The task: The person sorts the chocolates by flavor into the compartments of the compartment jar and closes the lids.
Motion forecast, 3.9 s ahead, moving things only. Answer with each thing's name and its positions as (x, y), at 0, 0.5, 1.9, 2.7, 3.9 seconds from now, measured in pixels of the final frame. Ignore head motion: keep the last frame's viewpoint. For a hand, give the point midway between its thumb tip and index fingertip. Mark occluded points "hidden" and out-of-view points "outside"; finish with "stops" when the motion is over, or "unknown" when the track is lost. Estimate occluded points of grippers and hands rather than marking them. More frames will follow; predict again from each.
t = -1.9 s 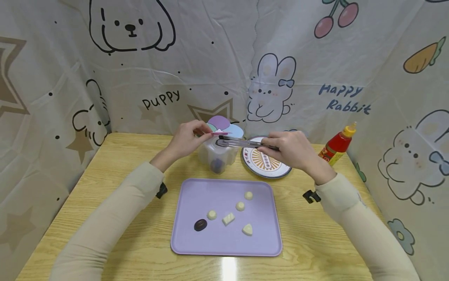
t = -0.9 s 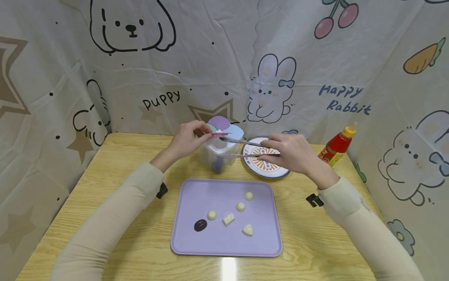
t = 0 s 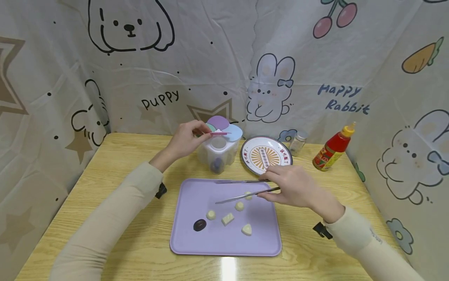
metal tongs: (248, 189) (235, 212) (222, 216) (238, 184) (246, 143)
dark oval chocolate: (199, 225) (199, 225) (198, 225) (211, 186) (220, 141)
right hand: (257, 187) (247, 207) (235, 211) (253, 184) (259, 147)

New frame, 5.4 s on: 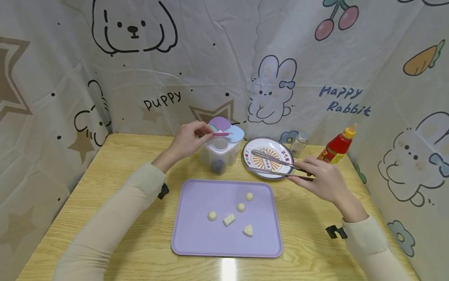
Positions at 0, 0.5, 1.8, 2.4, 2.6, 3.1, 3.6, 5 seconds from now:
metal tongs: (280, 166) (308, 188) (312, 198) (348, 219) stops
left hand: (213, 135) (213, 135) (213, 136) (213, 136) (213, 136) (213, 136) (213, 135) (215, 148)
right hand: (290, 172) (311, 192) (314, 202) (310, 184) (299, 170) (259, 152) (233, 137) (223, 150)

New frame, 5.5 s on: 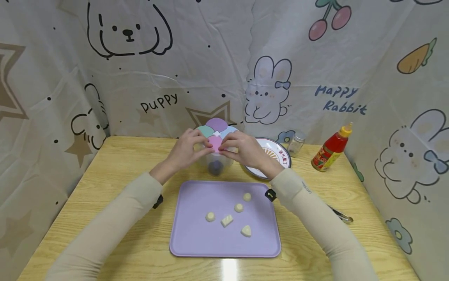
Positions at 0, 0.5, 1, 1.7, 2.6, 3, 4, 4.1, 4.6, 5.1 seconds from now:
pink jar lid: (215, 144) (216, 144) (218, 145) (211, 144) (203, 136) (197, 134) stops
light blue jar lid: (227, 132) (227, 132) (228, 135) (225, 139) (214, 146) (213, 147) (212, 146) (212, 146) (212, 143) (214, 138)
left hand: (212, 150) (212, 151) (220, 151) (213, 150) (200, 145) (204, 147) (203, 146) (203, 146) (204, 145) (207, 141)
right hand: (220, 152) (220, 152) (228, 141) (226, 139) (224, 153) (217, 154) (217, 153) (217, 153) (219, 149) (223, 141)

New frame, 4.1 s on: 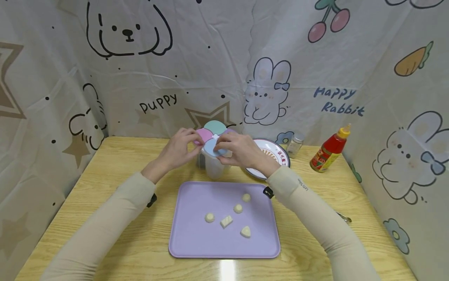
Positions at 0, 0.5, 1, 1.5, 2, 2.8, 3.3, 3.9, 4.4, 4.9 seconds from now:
metal tongs: (344, 219) (344, 219) (344, 219) (344, 219) (344, 219) (344, 219) (344, 219) (306, 199) (305, 190) (289, 193)
light blue jar lid: (213, 147) (213, 144) (215, 139) (216, 135) stops
left hand: (203, 146) (203, 146) (207, 142) (210, 137) stops
right hand: (217, 154) (219, 150) (222, 142) (224, 135) (232, 136) (292, 173) (306, 195) (306, 202) (309, 193) (295, 197)

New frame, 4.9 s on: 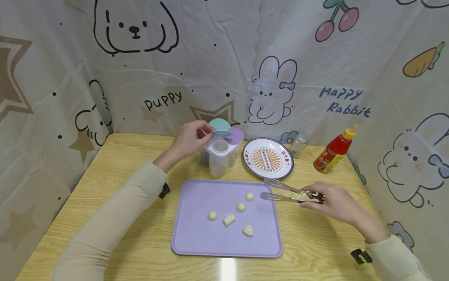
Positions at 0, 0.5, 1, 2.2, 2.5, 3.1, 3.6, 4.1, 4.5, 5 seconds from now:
metal tongs: (294, 194) (279, 197) (273, 198) (274, 199) (277, 199) (274, 199) (271, 186) (263, 160) (254, 150) (249, 146)
round white chocolate: (249, 197) (249, 197) (249, 197) (249, 197) (251, 198) (246, 198) (241, 182) (231, 156) (224, 144) (221, 144)
right hand: (299, 197) (285, 197) (280, 199) (281, 200) (284, 201) (281, 201) (279, 189) (271, 165) (264, 154) (258, 150)

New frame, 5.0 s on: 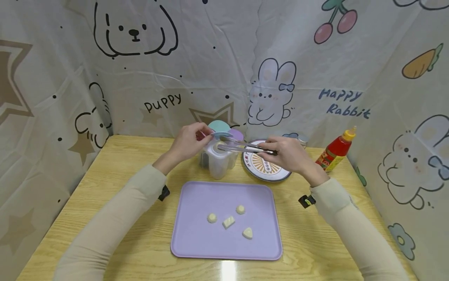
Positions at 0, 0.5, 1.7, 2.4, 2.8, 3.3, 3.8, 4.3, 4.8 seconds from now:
metal tongs: (248, 148) (252, 149) (275, 190) (267, 208) stops
round white chocolate: (220, 146) (217, 169) stops
right hand: (257, 152) (261, 153) (284, 193) (276, 209) stops

